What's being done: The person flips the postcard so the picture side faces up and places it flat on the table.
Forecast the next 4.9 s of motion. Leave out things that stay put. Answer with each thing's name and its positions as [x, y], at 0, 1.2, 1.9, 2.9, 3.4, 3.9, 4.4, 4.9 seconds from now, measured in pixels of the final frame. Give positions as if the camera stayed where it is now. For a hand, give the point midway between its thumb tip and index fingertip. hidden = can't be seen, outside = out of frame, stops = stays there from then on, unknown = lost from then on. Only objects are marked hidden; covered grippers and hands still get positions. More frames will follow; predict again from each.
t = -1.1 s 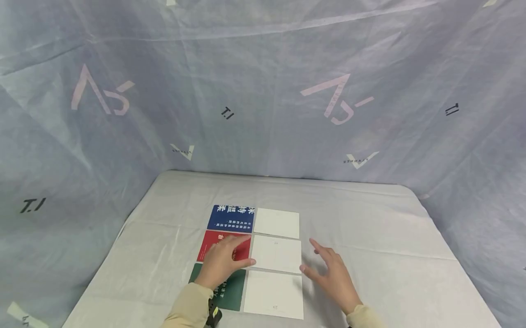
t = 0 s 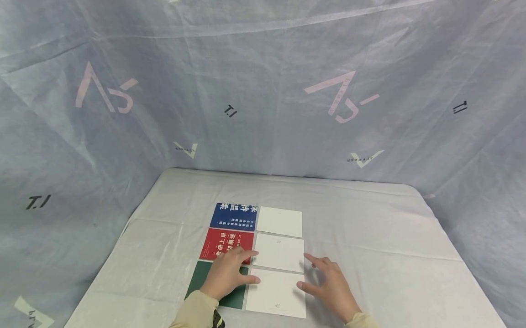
left hand: [259, 268] [259, 284] [259, 286] [259, 284] [259, 284] [256, 283] [255, 295] [255, 295]
right hand: [301, 271] [301, 289] [301, 291] [301, 290] [304, 290] [303, 298] stops

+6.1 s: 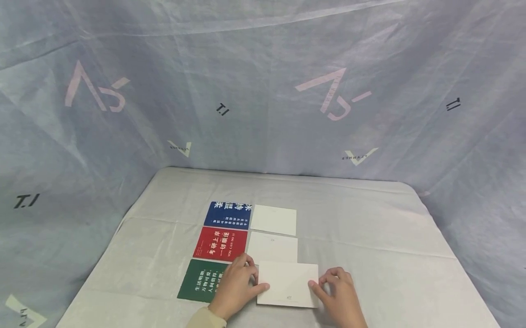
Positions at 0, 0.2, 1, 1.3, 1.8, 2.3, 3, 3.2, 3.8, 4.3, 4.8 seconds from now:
white postcard: [288, 283] [291, 284] [305, 287] [311, 287] [320, 290] [330, 292] [345, 295] [348, 296] [357, 299] stops
left hand: [263, 289] [266, 290] [279, 292] [285, 294] [294, 296] [303, 298] [317, 302] [320, 303] [328, 306] [334, 306] [332, 305]
right hand: [314, 286] [317, 286] [332, 289] [338, 290] [349, 293] [356, 294] [372, 299] [375, 299] [383, 302] [390, 305] [388, 305]

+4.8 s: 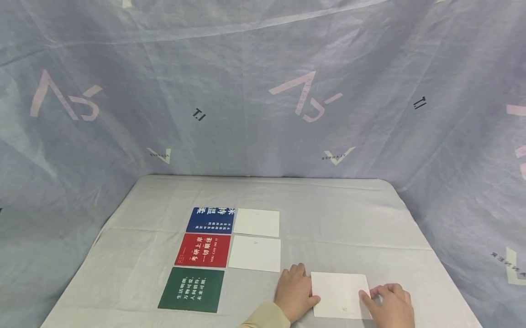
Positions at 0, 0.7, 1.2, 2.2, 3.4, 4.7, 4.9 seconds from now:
left hand: [315, 302] [312, 298] [311, 290] [294, 275] [264, 267] [238, 268] [233, 268]
right hand: [369, 298] [365, 293] [358, 282] [339, 268] [307, 263] [276, 266] [272, 267]

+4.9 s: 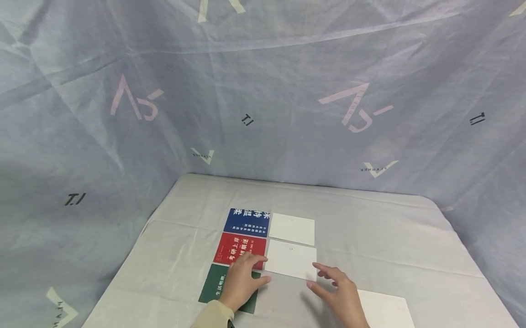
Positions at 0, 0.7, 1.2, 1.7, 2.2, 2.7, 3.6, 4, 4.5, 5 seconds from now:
left hand: [270, 271] [247, 268] [234, 269] [223, 272] [218, 277] [218, 279] [219, 280] [218, 279] [213, 282] [212, 285]
right hand: [310, 274] [290, 279] [277, 280] [265, 283] [258, 284] [255, 287] [253, 289] stops

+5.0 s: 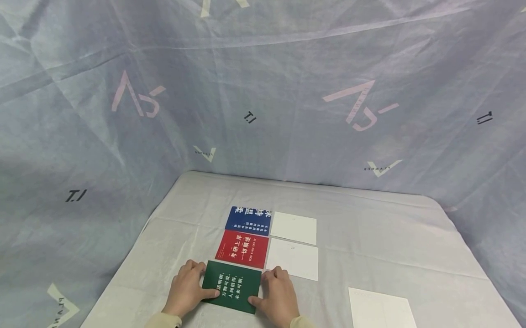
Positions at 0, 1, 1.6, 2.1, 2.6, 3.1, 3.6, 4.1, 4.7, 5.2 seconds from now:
green postcard with white back: [231, 286] [230, 284] [236, 279] [244, 278] [251, 277] [256, 272] [262, 271] [269, 275] [278, 284] [285, 285]
left hand: [213, 284] [209, 286] [212, 282] [219, 281] [227, 274] [232, 275] [237, 273] [243, 276] [248, 277] [253, 278]
right hand: [254, 292] [255, 298] [260, 293] [269, 290] [276, 288] [283, 283] [295, 277] [301, 277] [307, 282] [314, 283]

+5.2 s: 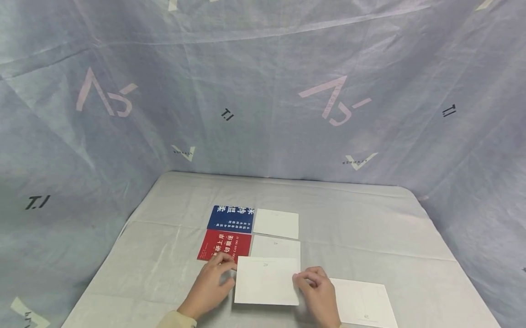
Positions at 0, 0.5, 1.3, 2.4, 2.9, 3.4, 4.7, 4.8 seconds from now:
green postcard with white back: [267, 281] [273, 280] [282, 284] [293, 292] [296, 293] [297, 294] stops
left hand: [235, 276] [250, 277] [259, 283] [270, 291] stops
right hand: [296, 277] [302, 277] [308, 285] [319, 296] stops

